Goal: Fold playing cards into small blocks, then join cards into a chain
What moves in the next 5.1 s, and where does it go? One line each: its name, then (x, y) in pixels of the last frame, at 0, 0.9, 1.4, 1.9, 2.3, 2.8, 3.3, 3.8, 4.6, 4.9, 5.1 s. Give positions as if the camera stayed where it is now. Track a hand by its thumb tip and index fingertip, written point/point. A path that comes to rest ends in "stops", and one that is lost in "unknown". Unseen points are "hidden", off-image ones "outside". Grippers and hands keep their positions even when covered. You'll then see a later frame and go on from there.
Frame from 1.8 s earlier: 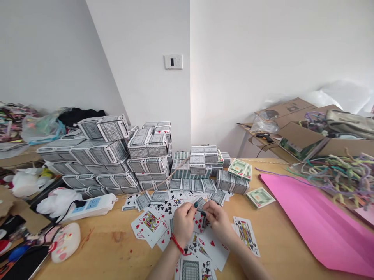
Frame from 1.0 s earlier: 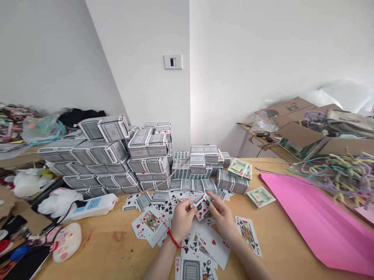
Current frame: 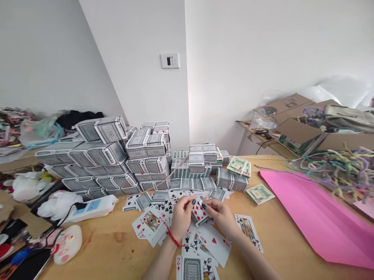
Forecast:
folded diamond-card block: (199, 211) (201, 211) (202, 213) (202, 215) (202, 212) (202, 212) (199, 214) (200, 208) (206, 211) stops
left hand: (193, 203)/(197, 201) (196, 204)/(198, 206) (195, 208)/(199, 208) (193, 208)/(196, 211) (199, 206)/(198, 204) (198, 206)/(199, 206) (197, 205)/(198, 211) (194, 203)/(198, 199) (198, 206)/(202, 204) (199, 208)/(200, 209) (193, 203)/(194, 203)
right hand: (205, 207)/(203, 209) (207, 205)/(205, 204) (208, 207)/(209, 208) (205, 204)/(206, 212) (206, 204)/(204, 211) (205, 207)/(202, 209) (205, 208)/(203, 212) (205, 206)/(202, 208) (209, 199)/(200, 207) stops

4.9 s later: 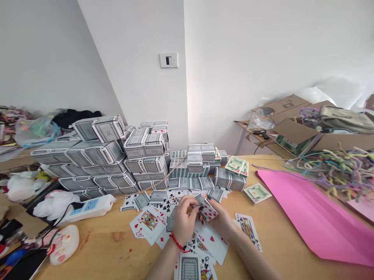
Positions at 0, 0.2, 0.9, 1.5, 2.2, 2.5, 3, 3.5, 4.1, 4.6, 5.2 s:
left hand: (197, 207)/(198, 208) (191, 202)/(192, 202) (208, 220)/(210, 204) (199, 216)/(201, 197) (200, 216)/(203, 197) (203, 217)/(204, 196) (201, 216)/(202, 196) (203, 216)/(204, 197) (207, 218)/(204, 197) (206, 220)/(207, 197) (198, 205)/(203, 199)
right hand: (208, 199)/(201, 208) (208, 197)/(200, 205) (208, 198)/(207, 206) (207, 200)/(208, 196) (205, 202)/(206, 197) (205, 202)/(207, 196) (203, 204)/(204, 194) (201, 204)/(204, 195) (202, 209)/(200, 200) (202, 211)/(200, 203) (199, 217)/(200, 197)

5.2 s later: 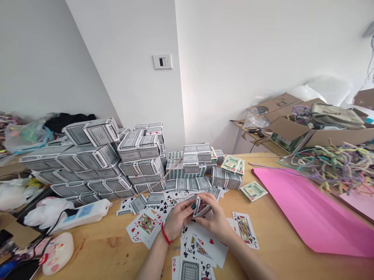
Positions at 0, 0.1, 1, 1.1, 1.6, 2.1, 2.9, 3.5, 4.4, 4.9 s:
folded diamond-card block: (201, 208) (200, 209) (201, 207) (201, 206) (201, 206) (199, 204) (198, 201) (197, 202) (195, 196) (193, 202)
left hand: (195, 206)/(200, 200) (196, 211)/(203, 204) (202, 219)/(200, 197) (201, 219)/(199, 197) (199, 218)/(199, 197) (196, 214)/(197, 196) (195, 210)/(195, 193) (198, 210)/(195, 194) (191, 204)/(189, 216) (178, 198)/(183, 206)
right hand: (196, 218)/(197, 198) (196, 220)/(195, 199) (204, 208)/(204, 189) (204, 208)/(204, 189) (206, 200)/(202, 192) (204, 200)/(198, 206) (200, 208)/(197, 195) (201, 202)/(203, 211) (202, 199)/(199, 204) (198, 185)/(201, 182)

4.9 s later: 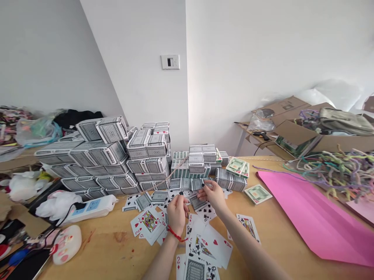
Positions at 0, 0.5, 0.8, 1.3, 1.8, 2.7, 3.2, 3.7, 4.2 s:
folded diamond-card block: (198, 202) (198, 202) (198, 202) (198, 202) (199, 201) (192, 199) (189, 195) stops
gray-backed playing card: (195, 270) (195, 270) (193, 275) (201, 234) (216, 197) (212, 197) (210, 198) (210, 198) (207, 200)
left hand: (183, 197)/(187, 205) (184, 197)/(188, 204) (184, 198)/(187, 205) (167, 192)/(174, 199) (195, 207)/(197, 198) (191, 204)/(188, 191) (187, 199)/(185, 193) (188, 199)/(187, 194) (189, 197)/(186, 197)
right hand: (203, 185)/(205, 183) (205, 235)/(204, 219) (191, 275)/(184, 262) (202, 234)/(206, 234) (217, 197)/(216, 194) (215, 197)/(216, 202) (215, 198)/(214, 201) (215, 199)/(213, 199) (211, 202)/(210, 206)

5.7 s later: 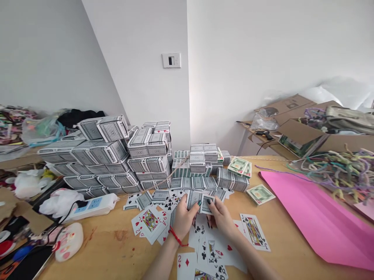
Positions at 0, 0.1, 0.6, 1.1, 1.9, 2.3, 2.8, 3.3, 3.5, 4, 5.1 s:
folded diamond-card block: (194, 200) (188, 197) (178, 190) (178, 190) (179, 190) (182, 191) (186, 192) (187, 192) (188, 194) (187, 193) (184, 188)
gray-backed playing card: (206, 204) (203, 199) (190, 186) (189, 187) (191, 188) (193, 188) (197, 190) (198, 191) (197, 194) (195, 193) (189, 194)
folded gray card block: hidden hidden hidden hidden (207, 188) (207, 189) (209, 189) (209, 190) (204, 193) (202, 192) (194, 200)
folded gray card block: hidden hidden hidden (207, 201) (209, 211) stops
left hand: (199, 203)/(198, 201) (195, 199)/(193, 203) (178, 190)/(181, 200) (177, 190)/(180, 199) (179, 191)/(182, 198) (181, 192)/(182, 200) (185, 195)/(184, 203) (187, 195)/(185, 204) (189, 196)/(187, 205) (189, 196)/(187, 205) (182, 190)/(180, 198)
right hand: (210, 201)/(207, 206) (212, 197)/(207, 199) (201, 188)/(196, 183) (212, 184)/(207, 185) (210, 195)/(210, 185) (211, 193)/(210, 193) (212, 193)/(212, 194) (213, 192)/(212, 194) (209, 194)/(205, 194) (208, 196)/(205, 201) (246, 234)/(235, 205)

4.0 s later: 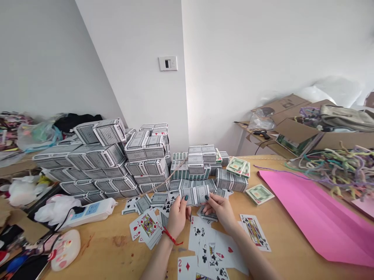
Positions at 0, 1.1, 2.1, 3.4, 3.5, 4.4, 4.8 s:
folded diamond-card block: (186, 195) (183, 191) (183, 189) (183, 203) (183, 204) (173, 189) (173, 189)
gray-backed playing card: (194, 194) (188, 196) (191, 193) (183, 196) (182, 196) (179, 190) (179, 190)
folded gray card block: (202, 194) (194, 202) (198, 197) (183, 187) (181, 186) (185, 192) (185, 191)
jack playing card: (255, 233) (255, 233) (245, 233) (210, 193) (208, 194) (201, 196) (201, 198)
left hand: (189, 198)/(186, 207) (181, 192)/(180, 200) (189, 199)/(185, 199) unknown
right hand: (207, 198)/(204, 203) (247, 235)/(235, 205) (250, 235)/(234, 211) (212, 191)/(212, 196) (209, 192)/(211, 198) (204, 196)/(200, 197) (211, 200)/(201, 198)

